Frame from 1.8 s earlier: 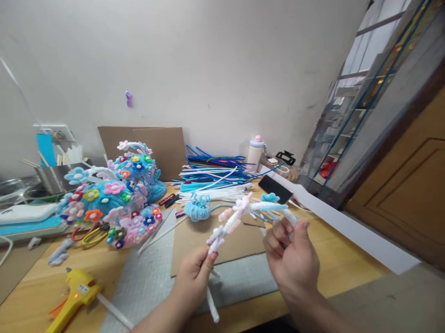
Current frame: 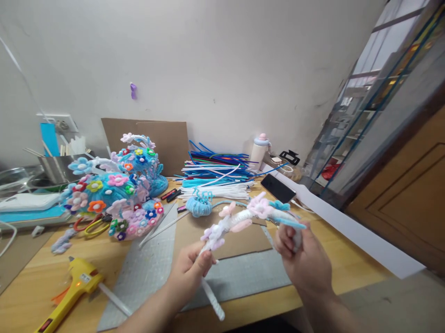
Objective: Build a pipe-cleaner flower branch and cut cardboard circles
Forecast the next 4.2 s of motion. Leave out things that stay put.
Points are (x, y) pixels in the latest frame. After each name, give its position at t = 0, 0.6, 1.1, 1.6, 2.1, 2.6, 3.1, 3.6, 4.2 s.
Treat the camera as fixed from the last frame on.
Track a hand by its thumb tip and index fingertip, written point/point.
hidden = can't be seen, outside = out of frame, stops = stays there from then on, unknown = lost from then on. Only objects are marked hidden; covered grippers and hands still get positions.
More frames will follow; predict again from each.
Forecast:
white pipe-cleaner branch with flowers: (243, 216) (236, 201) (243, 212) (250, 209) (245, 205) (242, 207) (225, 197) (209, 210) (200, 204)
left hand: (209, 249)/(211, 270) (198, 227)/(202, 240) (206, 233)/(207, 246) (220, 244)/(215, 267) (214, 237)/(212, 256) (214, 238)/(213, 256) (199, 230)/(204, 224) (226, 179)/(228, 187) (237, 188)/(229, 199)
right hand: (298, 220)/(291, 240) (307, 224)/(288, 229) (320, 239)/(298, 251) (307, 223)/(308, 236) (311, 210)/(296, 216) (329, 219)/(315, 223) (295, 187)/(290, 205) (251, 186)/(249, 206) (247, 176)/(240, 195)

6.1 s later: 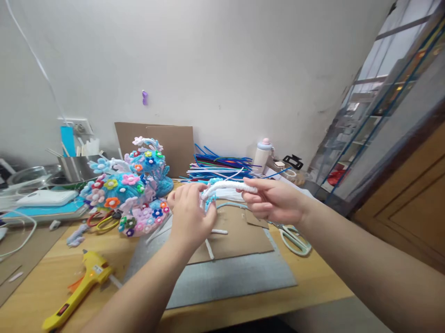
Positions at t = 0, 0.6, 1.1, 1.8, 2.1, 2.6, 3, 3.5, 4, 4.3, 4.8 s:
white pipe-cleaner branch with flowers: (210, 192) (213, 193) (215, 192) (215, 190) (216, 190) (211, 191) (207, 206) (221, 219) (224, 222) stops
left hand: (209, 202)/(209, 191) (214, 191)/(211, 193) (221, 192)/(215, 195) (219, 187)/(215, 194) (213, 191)/(217, 188) (209, 186)/(213, 182) (199, 182)/(199, 176) (214, 192)/(213, 185) (212, 194)/(213, 193) (214, 196)/(211, 197) (217, 201)/(212, 203)
right hand: (242, 181)/(248, 191) (208, 230)/(209, 229) (203, 232)/(204, 234) (203, 233)/(205, 232) (203, 233)/(205, 231) (203, 232)/(205, 233) (232, 211)/(230, 217) (216, 216)/(218, 216) (217, 216)/(219, 221) (218, 217)/(222, 224) (217, 218)/(221, 225)

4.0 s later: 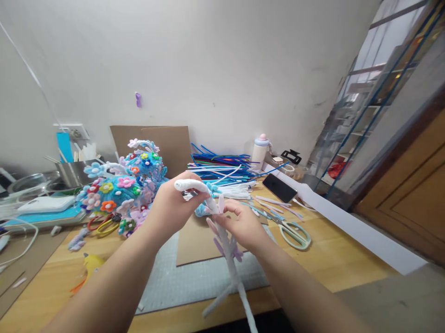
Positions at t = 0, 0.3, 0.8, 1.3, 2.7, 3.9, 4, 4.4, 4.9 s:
white pipe-cleaner branch with flowers: (219, 220) (220, 220) (220, 221) (218, 223) (230, 193) (236, 202) stops
light blue pipe-cleaner ball with curls: (202, 210) (202, 210) (202, 210) (202, 210) (202, 210) (202, 210) (204, 204) (207, 202) (191, 198)
left hand: (206, 192)/(206, 192) (207, 195)/(205, 196) (211, 200)/(205, 201) (211, 199)/(203, 203) (201, 180)/(201, 179) (196, 212)/(194, 196) (196, 215)/(197, 199) (200, 213)/(201, 202) (181, 193)/(185, 198)
right hand: (213, 215)/(215, 220) (213, 216)/(218, 222) (213, 216)/(218, 223) (212, 220)/(217, 229) (232, 196)/(233, 197) (232, 235)/(232, 236) stops

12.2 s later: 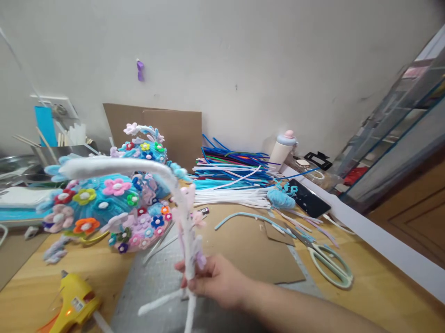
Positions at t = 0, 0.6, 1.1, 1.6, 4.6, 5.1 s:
white pipe-cleaner branch with flowers: (185, 213) (338, 200) (293, 201) (245, 211) (275, 149) outside
right hand: (184, 290)/(175, 282) (322, 249)/(311, 249) (310, 259)/(301, 268) (257, 276)/(249, 283) (269, 181)/(273, 189) (382, 248)/(375, 249)

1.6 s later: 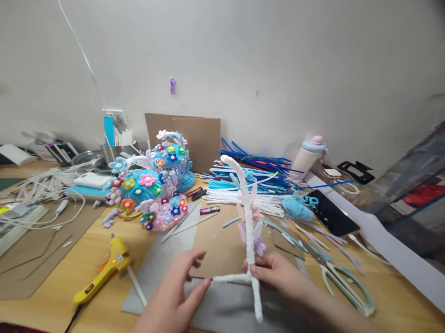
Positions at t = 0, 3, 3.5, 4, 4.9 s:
white pipe-cleaner branch with flowers: (248, 213) (289, 156) outside outside (284, 220)
light blue pipe-cleaner ball with curls: (298, 207) (298, 207) (298, 207) (303, 205) (220, 224)
left hand: (202, 282)/(204, 258) (215, 270)/(220, 271) (294, 203)/(292, 194) (293, 210)/(303, 200) (209, 208)/(215, 218)
right hand: (248, 270)/(243, 275) (279, 188)/(283, 196) (407, 281)/(403, 282) (401, 288)/(397, 284) (276, 266)/(271, 264)

